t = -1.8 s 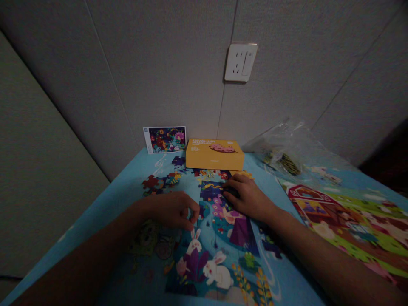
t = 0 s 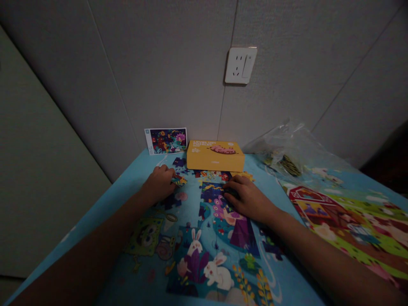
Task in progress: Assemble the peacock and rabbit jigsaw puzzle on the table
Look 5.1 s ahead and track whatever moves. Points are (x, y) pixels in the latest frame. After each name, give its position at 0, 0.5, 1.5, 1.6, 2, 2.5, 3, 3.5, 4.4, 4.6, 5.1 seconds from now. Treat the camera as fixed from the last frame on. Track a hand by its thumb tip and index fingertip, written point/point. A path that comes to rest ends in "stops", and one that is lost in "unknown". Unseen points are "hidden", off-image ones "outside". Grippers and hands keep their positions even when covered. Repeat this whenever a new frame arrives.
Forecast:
dark purple puzzle piece: hidden hidden hidden hidden hidden (169, 183) (169, 183) (169, 183) (174, 181) (175, 181) (178, 182)
teal and yellow puzzle piece: (180, 180) (182, 180) (187, 187) stops
left hand: (173, 183)/(176, 178) (175, 176)/(182, 173) (180, 169)/(181, 168) (181, 171)/(177, 174) (179, 207)/(172, 197) (170, 192)/(158, 186) (168, 195)/(160, 196) (163, 176)/(156, 178) (177, 185)/(167, 186) (180, 187)/(167, 187) (181, 188)/(173, 185)

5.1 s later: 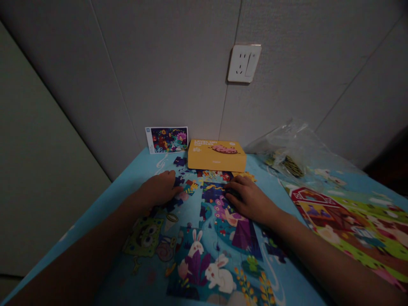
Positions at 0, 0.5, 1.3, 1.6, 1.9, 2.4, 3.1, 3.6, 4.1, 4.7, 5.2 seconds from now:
dark purple puzzle piece: (179, 181) (180, 183) (196, 193) (196, 212) (195, 211) (199, 212) (198, 216) (198, 212) (193, 192) stops
teal and yellow puzzle piece: (190, 187) (190, 187) (190, 187) (190, 187) (196, 180) hidden hidden hidden hidden hidden hidden
left hand: (182, 188)/(173, 184) (187, 191)/(173, 189) (194, 202)/(194, 191) (196, 205)/(192, 203) (194, 191)/(191, 194) (198, 222)/(198, 208) (198, 214)/(198, 208) (198, 208)/(197, 204) (194, 186)/(196, 184) (190, 202)/(195, 182) (181, 194)/(199, 181)

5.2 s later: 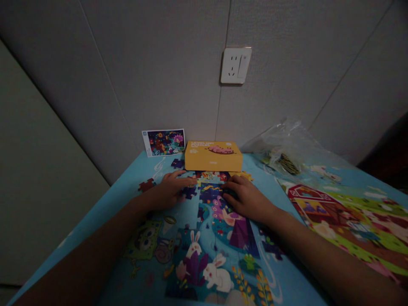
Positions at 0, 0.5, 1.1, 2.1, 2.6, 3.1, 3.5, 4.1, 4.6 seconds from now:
dark purple puzzle piece: (189, 192) (189, 192) (189, 196) (192, 200) (191, 198) (181, 186) stops
purple puzzle piece with yellow marks: (178, 164) (178, 164) (178, 164) (178, 164) (178, 164) (178, 164) (178, 164) (175, 161) (171, 152)
left hand: (179, 196)/(196, 183) (180, 195)/(193, 184) (192, 205)/(192, 194) (195, 209)/(199, 203) (193, 208)/(199, 195) (176, 179)/(178, 173) (173, 173)/(176, 165) (179, 166)/(177, 159) (179, 161)/(175, 153)

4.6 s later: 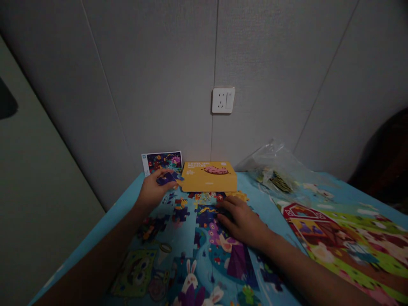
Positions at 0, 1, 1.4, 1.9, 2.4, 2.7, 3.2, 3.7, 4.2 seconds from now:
dark purple puzzle piece: (180, 214) (184, 213) (178, 210) (185, 215) (186, 224) (182, 224) (188, 237) (189, 241) (189, 233)
purple puzzle piece with yellow marks: (168, 178) (205, 218) (204, 218) (208, 215) stops
left hand: (177, 183)/(172, 175) (187, 219)/(190, 199) (180, 214)/(176, 203) (186, 205)/(186, 207) (188, 222)/(189, 210) (187, 220)/(190, 216) (187, 231)/(194, 227) (187, 237)/(193, 232) (189, 231)/(191, 225)
right hand: (219, 215)/(215, 209) (213, 220)/(219, 230) (214, 222)/(217, 231) (223, 210)/(223, 216) stops

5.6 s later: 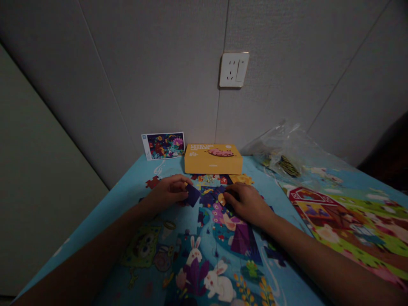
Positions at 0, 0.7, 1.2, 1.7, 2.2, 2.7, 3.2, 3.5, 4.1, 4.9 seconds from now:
dark purple puzzle piece: (192, 196) (186, 189) (196, 190) (192, 189) (192, 186) (192, 187) (190, 200) (189, 198) (181, 186) (181, 187)
purple puzzle piece with yellow marks: (212, 197) (212, 197) (212, 197) (212, 197) (212, 198) (213, 197) (212, 197) (213, 198) (224, 191) hidden
left hand: (192, 196)/(191, 186) (185, 187)/(188, 185) (190, 192)/(196, 184) (187, 195)/(192, 182) (194, 198)/(185, 186) (187, 184)/(188, 184) (187, 193)/(190, 193) (185, 191)/(189, 192) (176, 179)/(183, 180) (177, 181)/(182, 182)
right hand: (226, 193)/(224, 194) (226, 193)/(223, 194) (226, 193)/(224, 194) (225, 194)/(224, 194) (226, 193)/(224, 193) (225, 194)/(224, 193) (225, 193)/(224, 194) (226, 194)/(223, 193) (234, 187)/(229, 186) (279, 189)/(262, 183)

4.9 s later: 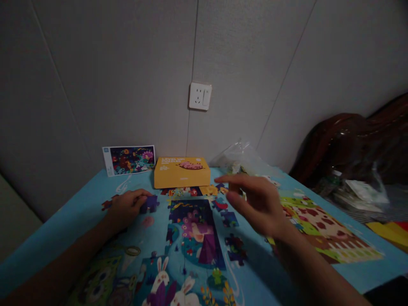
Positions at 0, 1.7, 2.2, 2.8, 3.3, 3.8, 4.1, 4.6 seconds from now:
blue and violet puzzle piece: (229, 219) (229, 219) (229, 219) (229, 217) (228, 216) (217, 205) (198, 216) (163, 213)
left hand: (146, 197)/(152, 198) (146, 198)/(151, 196) (147, 198)/(152, 196) (152, 204)/(154, 197) (144, 204)/(154, 196) (147, 203)/(155, 196) (166, 208)/(170, 204) (164, 210)/(162, 208)

